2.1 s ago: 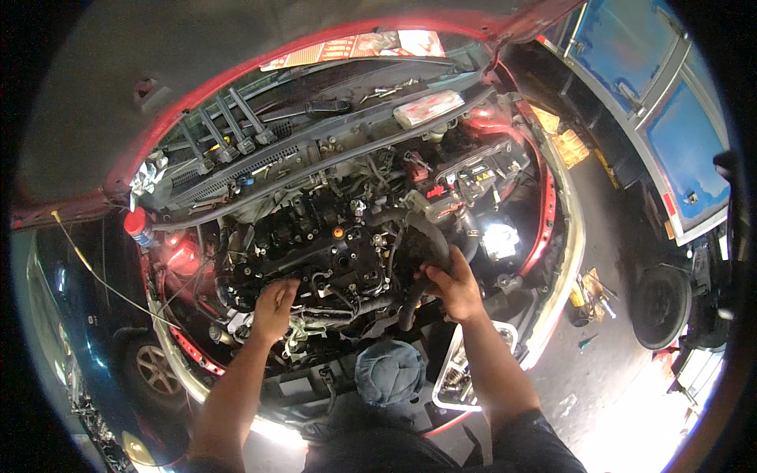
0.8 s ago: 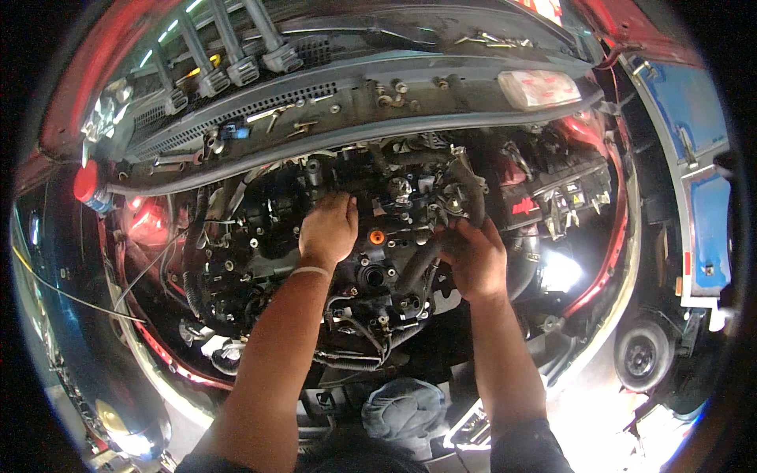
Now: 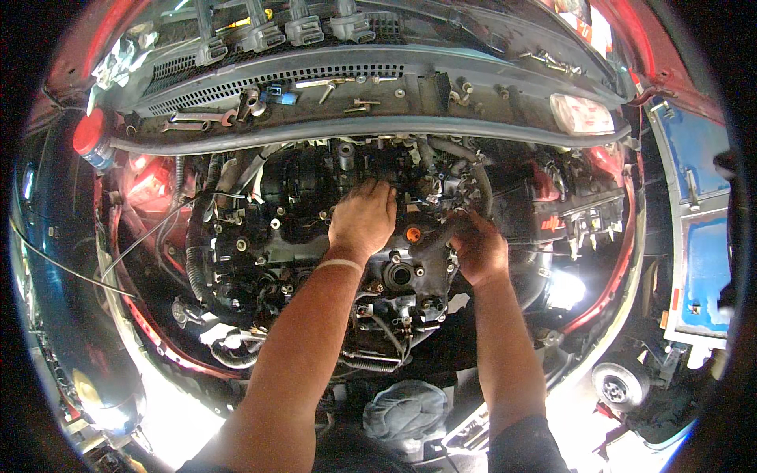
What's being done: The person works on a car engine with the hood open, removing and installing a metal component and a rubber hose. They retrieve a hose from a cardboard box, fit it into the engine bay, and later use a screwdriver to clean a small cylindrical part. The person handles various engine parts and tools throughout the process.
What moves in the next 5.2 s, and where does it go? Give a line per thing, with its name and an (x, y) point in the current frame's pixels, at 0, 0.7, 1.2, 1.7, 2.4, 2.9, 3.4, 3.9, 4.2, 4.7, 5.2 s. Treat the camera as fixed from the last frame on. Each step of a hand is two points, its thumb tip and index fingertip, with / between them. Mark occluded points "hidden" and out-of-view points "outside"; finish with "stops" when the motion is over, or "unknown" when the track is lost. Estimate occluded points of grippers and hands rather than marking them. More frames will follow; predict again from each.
black rubber hose with metal bracket: (459, 220) (454, 223) (456, 216) (455, 219) (465, 218) (516, 272) (535, 319) (513, 275) (506, 277) (492, 413) outside
left hand: (395, 191)/(383, 193) (418, 264)/(411, 213) (414, 248)/(412, 216) (414, 253)/(417, 222) (424, 253)/(424, 222) (422, 251)/(415, 198) (410, 238)/(407, 203) (410, 240)/(404, 206) (413, 239)/(404, 204) (430, 234)/(428, 212) outside
right hand: (469, 220)/(463, 207) (459, 211)/(455, 203) (476, 201)/(468, 198) (471, 210)/(465, 208) (432, 156)/(440, 134) (493, 183)/(492, 188) (558, 275)/(518, 267) (497, 277)/(511, 241) (488, 274)/(496, 242) (497, 437)/(494, 404) outside

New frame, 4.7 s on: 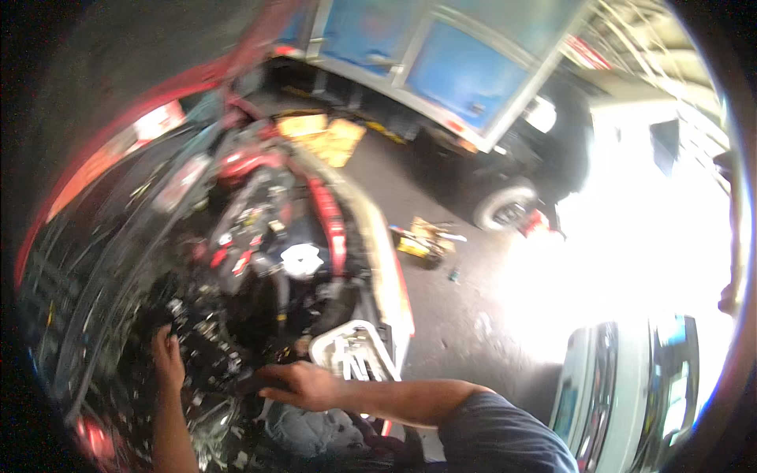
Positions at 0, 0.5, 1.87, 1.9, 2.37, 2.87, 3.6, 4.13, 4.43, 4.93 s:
black rubber hose with metal bracket: (254, 384) (290, 461) outside outside outside outside outside outside outside outside
left hand: (172, 337)/(168, 327) (238, 457)/(256, 429) outside outside outside outside outside outside outside unknown
right hand: (264, 393)/(267, 377) outside/(283, 441) outside outside outside outside outside outside outside outside

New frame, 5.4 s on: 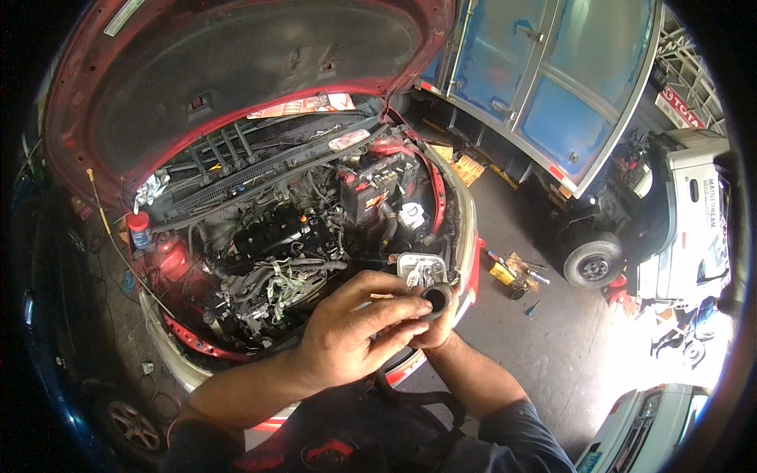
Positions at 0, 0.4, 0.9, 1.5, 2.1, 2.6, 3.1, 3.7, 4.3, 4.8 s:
black rubber hose with metal bracket: (435, 310) (411, 311) (401, 312) (231, 273) (170, 301) (174, 294) (194, 273) (202, 293) (207, 296) (213, 287)
left hand: (417, 330)/(419, 305) (373, 311)/(381, 299) (390, 327)/(377, 314) (214, 307)/(188, 284) (162, 332)/(137, 325) (165, 336)/(141, 346) (185, 316)/(148, 316) (202, 311)/(171, 290) (211, 312)/(168, 288) (221, 312)/(173, 290)
right hand: (470, 285)/(401, 305) (418, 310)/(411, 321) (412, 286)/(380, 300) (213, 238)/(192, 270) (161, 259)/(155, 295) (164, 255)/(165, 299) (182, 242)/(184, 285) (186, 261)/(205, 302) (190, 257)/(195, 275) (193, 256)/(200, 280)

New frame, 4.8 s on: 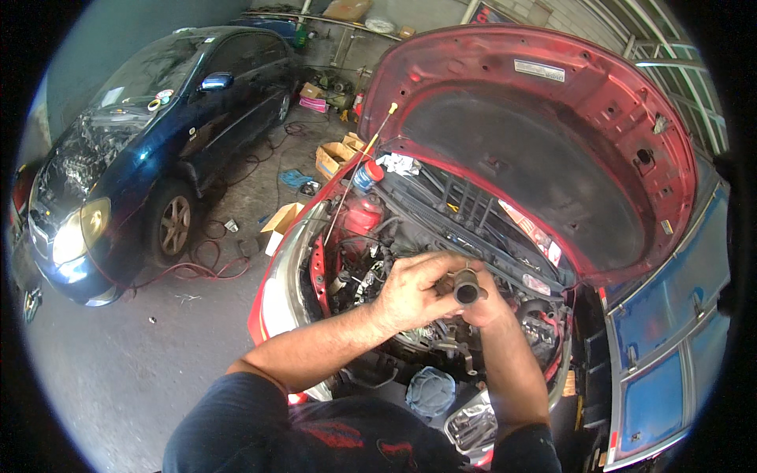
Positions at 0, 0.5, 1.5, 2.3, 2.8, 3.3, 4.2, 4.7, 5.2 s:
black rubber hose with metal bracket: (465, 289) (444, 290) (455, 295) (453, 306) (451, 312) (449, 265) (444, 295) (457, 302) (449, 312)
left hand: (474, 308)/(463, 266) (464, 303)/(457, 268) (467, 305)/(467, 272) (441, 331)/(430, 261) (434, 341)/(419, 273) (412, 266)/(397, 238) (424, 294)/(423, 281) (430, 308)/(414, 270) (435, 320)/(431, 288)
right hand: (458, 257)/(442, 272) (447, 260)/(435, 285) (462, 264)/(444, 282) (448, 281)/(435, 288) (460, 262)/(448, 273) (462, 232)/(442, 263) (464, 277)/(441, 309) (474, 289)/(465, 311) (448, 321)/(455, 308)

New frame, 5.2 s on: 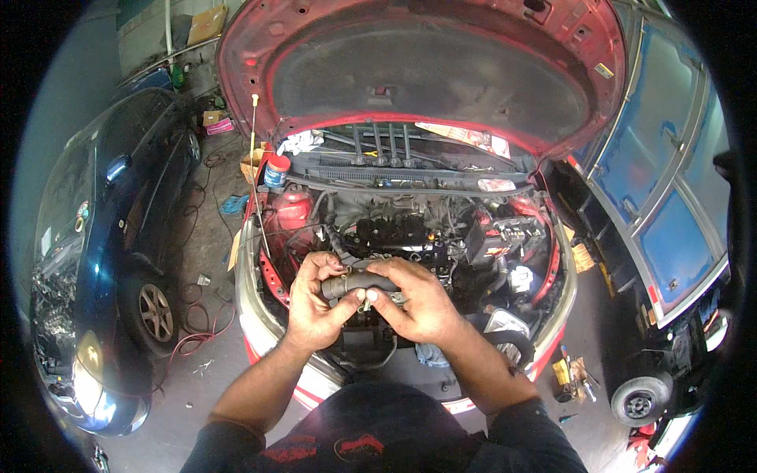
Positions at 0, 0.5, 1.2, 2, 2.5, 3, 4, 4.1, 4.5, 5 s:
black rubber hose with metal bracket: (370, 281) (383, 286) (367, 281) (228, 318) (257, 279) (305, 358) (385, 347) (378, 357) (350, 367) (302, 384)
blue-gray cloth: (431, 355) (431, 355) (431, 355) (431, 355) (431, 355) (431, 355) (423, 318) (424, 319) (436, 330) (443, 356)
left hand: (362, 297)/(338, 267) (365, 304)/(346, 262) (366, 305)/(334, 265) (235, 330)/(202, 315) (261, 324)/(213, 291) (308, 354)/(303, 337) (392, 346)/(399, 336) (386, 352)/(393, 346) (350, 362)/(354, 357) (298, 371)/(300, 369)
right hand: (370, 294)/(374, 275) (383, 298)/(383, 272) (378, 286)/(369, 261) (211, 280)/(236, 304) (246, 249)/(253, 280) (355, 317)/(354, 316) (414, 323)/(411, 326) (409, 315)/(402, 323) (412, 322)/(411, 327) (406, 372)/(408, 361)

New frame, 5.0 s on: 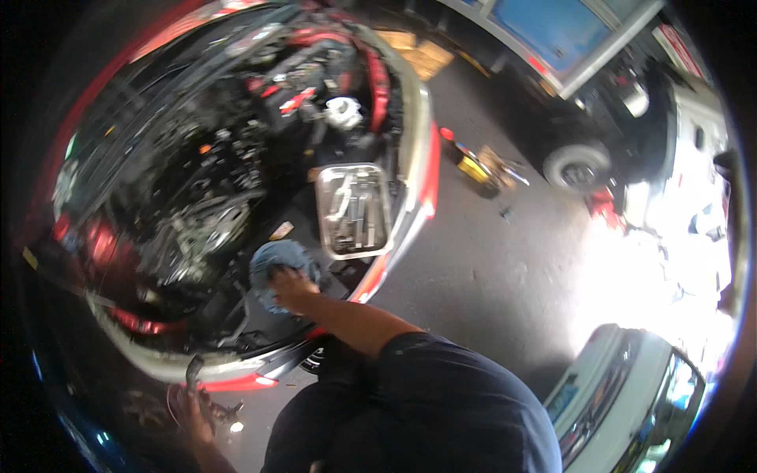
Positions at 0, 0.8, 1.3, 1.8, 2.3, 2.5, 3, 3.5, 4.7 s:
black rubber hose with metal bracket: (203, 396) outside outside outside outside outside outside outside outside
blue-gray cloth: (282, 272) (284, 439) hidden hidden hidden hidden hidden hidden hidden
left hand: (188, 392)/(193, 384) outside outside outside outside outside outside outside outside
right hand: (277, 300)/(273, 285) outside/(290, 465) outside unknown

